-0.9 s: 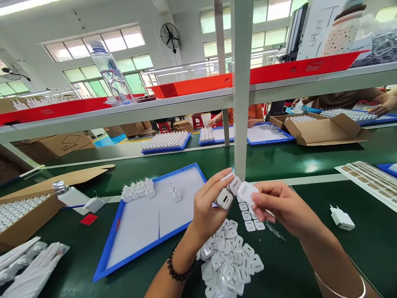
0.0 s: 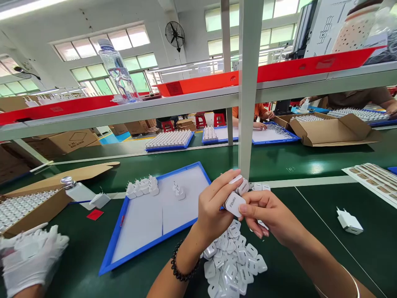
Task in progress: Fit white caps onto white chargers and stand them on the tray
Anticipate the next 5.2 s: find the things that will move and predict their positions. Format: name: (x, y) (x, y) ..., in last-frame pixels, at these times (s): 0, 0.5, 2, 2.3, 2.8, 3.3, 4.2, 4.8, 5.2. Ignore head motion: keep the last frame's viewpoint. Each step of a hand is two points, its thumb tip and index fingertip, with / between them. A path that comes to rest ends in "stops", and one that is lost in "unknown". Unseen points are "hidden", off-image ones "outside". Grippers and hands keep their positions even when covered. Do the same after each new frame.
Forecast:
pair of white chargers: (236, 194) (235, 194) (239, 194) (239, 193) (238, 193) (239, 193) (244, 198) (236, 194) (185, 198)
white cap: (243, 186) (242, 187) (244, 186) (244, 186) (243, 185) (246, 187) (251, 195) (243, 190) hidden
white cap: (235, 204) (234, 204) (237, 204) (237, 203) (236, 202) (233, 199) (236, 203) (227, 200) hidden
left hand: (243, 199)/(246, 181) (242, 199)/(245, 181) (243, 199)/(245, 181) (240, 196)/(245, 181) (235, 196)/(243, 181) (242, 194)/(245, 180) (251, 201)/(253, 186) (247, 196)/(243, 181) (189, 204)/(197, 198)
right hand: (237, 207)/(244, 223) (236, 207)/(240, 221) (239, 201)/(246, 222) (238, 199)/(244, 221) (236, 198)/(242, 219) (235, 199)/(254, 215) (226, 205)/(242, 175) (234, 195)/(236, 173) (254, 206)/(239, 189)

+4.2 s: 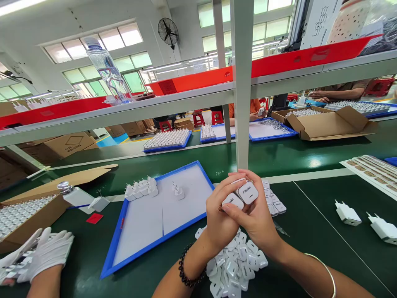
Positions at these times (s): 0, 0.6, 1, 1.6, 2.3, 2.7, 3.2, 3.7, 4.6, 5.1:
pair of white chargers: (240, 197) (233, 193) (184, 198) (171, 187) (169, 191) stops
pair of white chargers: (349, 214) (349, 214) (349, 214) (349, 214) (320, 198) (250, 191) (244, 200) (249, 205) (234, 194) (235, 198)
white cap: (248, 193) (240, 189) hidden hidden hidden hidden hidden hidden hidden hidden
white cap: (233, 202) (224, 199) hidden hidden hidden hidden hidden hidden hidden hidden
left hand: (248, 199)/(249, 184) (244, 194)/(239, 179) (188, 204)/(195, 198) (175, 193)/(175, 195) (183, 185)/(184, 172) (250, 197)/(261, 184) (258, 210)/(260, 192) (253, 199)/(261, 193) (247, 196)/(245, 179) (241, 197)/(245, 179)
right hand: (223, 204)/(239, 174) (231, 194)/(232, 172) (251, 204)/(236, 187) (300, 186)/(294, 174) (322, 203)/(340, 187) (252, 204)/(247, 171) (250, 176)/(246, 182) (252, 194)/(250, 184) (259, 191)/(270, 203) (253, 199)/(265, 209)

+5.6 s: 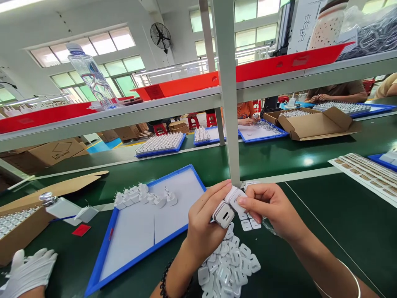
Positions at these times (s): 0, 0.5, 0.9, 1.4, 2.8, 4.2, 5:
pair of white chargers: (228, 207) (231, 207) (227, 208) (192, 186) (229, 207) (222, 200) (226, 201)
white cap: (238, 200) (239, 200) (235, 201) (200, 179) (240, 204) (229, 192) (231, 192)
white cap: hidden hidden hidden hidden (244, 182) (226, 212) (226, 210)
white cap: hidden hidden hidden hidden (233, 186) (223, 178) (225, 179)
left hand: (230, 206)/(235, 188) (243, 214)/(238, 192) (239, 211)/(237, 192) (209, 188)/(199, 173) (247, 221)/(243, 197) (226, 202)/(228, 185) (223, 201)/(229, 185)
right hand: (236, 200)/(256, 216) (234, 197)/(263, 205) (230, 195)/(252, 207) (230, 238)/(224, 226) (242, 189)/(245, 183) (225, 216)/(236, 222) (224, 212)/(239, 221)

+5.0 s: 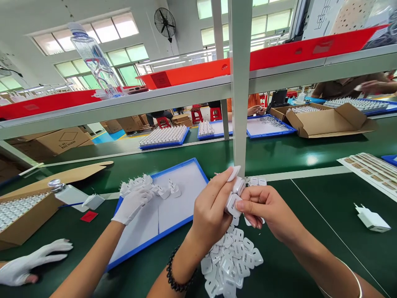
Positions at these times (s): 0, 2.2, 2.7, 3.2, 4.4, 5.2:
pair of white chargers: (236, 195) (196, 179) (195, 186) stops
white charger: (372, 219) (372, 219) (375, 212) (256, 212) (223, 188) (226, 193)
white cap: hidden hidden hidden hidden (257, 177) (243, 194)
white cap: (234, 173) hidden (238, 172) (258, 173) (224, 161) (233, 165)
left hand: (230, 195)/(238, 179) (214, 187)/(213, 180) (243, 190)/(240, 175) (264, 212)/(269, 183) (244, 196)/(231, 166) (241, 222)/(238, 168)
right hand: (233, 207)/(248, 216) (284, 164)/(275, 154) (372, 212)/(375, 217) (253, 205)/(259, 209) (255, 178)/(257, 187) (244, 195)/(248, 203)

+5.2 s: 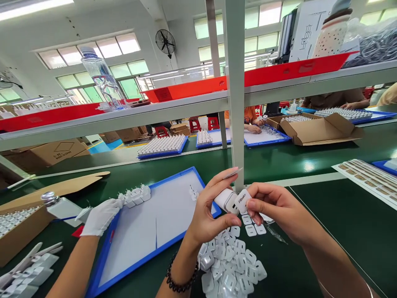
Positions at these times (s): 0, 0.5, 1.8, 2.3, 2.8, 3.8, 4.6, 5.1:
white charger: (228, 200) (233, 203) (237, 207) (238, 205) (242, 204) (232, 206) (228, 216) (233, 220)
white cap: (244, 201) (243, 207) (249, 214) (248, 211) (250, 209) (233, 208) (232, 217) (237, 221)
white cap: (233, 173) (238, 175) (245, 181) (243, 179) (247, 180) (243, 183) (236, 192) (240, 194)
left hand: (244, 229)/(238, 177) (249, 234)/(244, 177) (258, 244)/(251, 186) (258, 240)/(252, 184) (261, 236)/(256, 184) (218, 184)/(250, 192) (215, 198)/(246, 201) (221, 205)/(249, 202)
right hand: (245, 203)/(249, 210) (244, 208)/(256, 218) (248, 212)/(265, 218) (245, 207)/(264, 217) (244, 202)/(266, 214) (235, 200)/(241, 239) (223, 228)/(251, 240) (227, 219)/(251, 245)

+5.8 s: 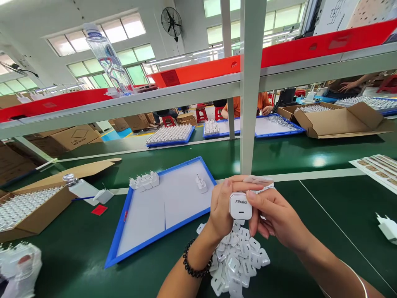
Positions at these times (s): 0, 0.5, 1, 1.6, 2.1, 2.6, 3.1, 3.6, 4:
white charger: (241, 205) (239, 198) (184, 182) (194, 181) (195, 182) stops
white charger: (389, 229) (389, 229) (389, 229) (389, 229) (360, 208) (260, 197) (256, 198) (253, 202) (249, 204)
white cap: (259, 180) (251, 173) hidden hidden hidden (265, 171) (255, 173) (268, 183) (262, 183)
left hand: (227, 178)/(265, 189) (225, 174)/(257, 179) (190, 178)/(185, 176) (193, 177)/(192, 172) (220, 175)/(220, 158) (262, 205)/(271, 180) (269, 206)/(271, 181) (273, 220)/(270, 199) (269, 229)/(270, 201)
right hand: (244, 194)/(247, 237) (243, 188)/(242, 226) (242, 179)/(243, 198) (322, 172)/(326, 164) (332, 181)/(336, 174) (251, 203)/(247, 159) (262, 172)/(254, 174) (262, 174)/(263, 184) (258, 180)/(257, 189)

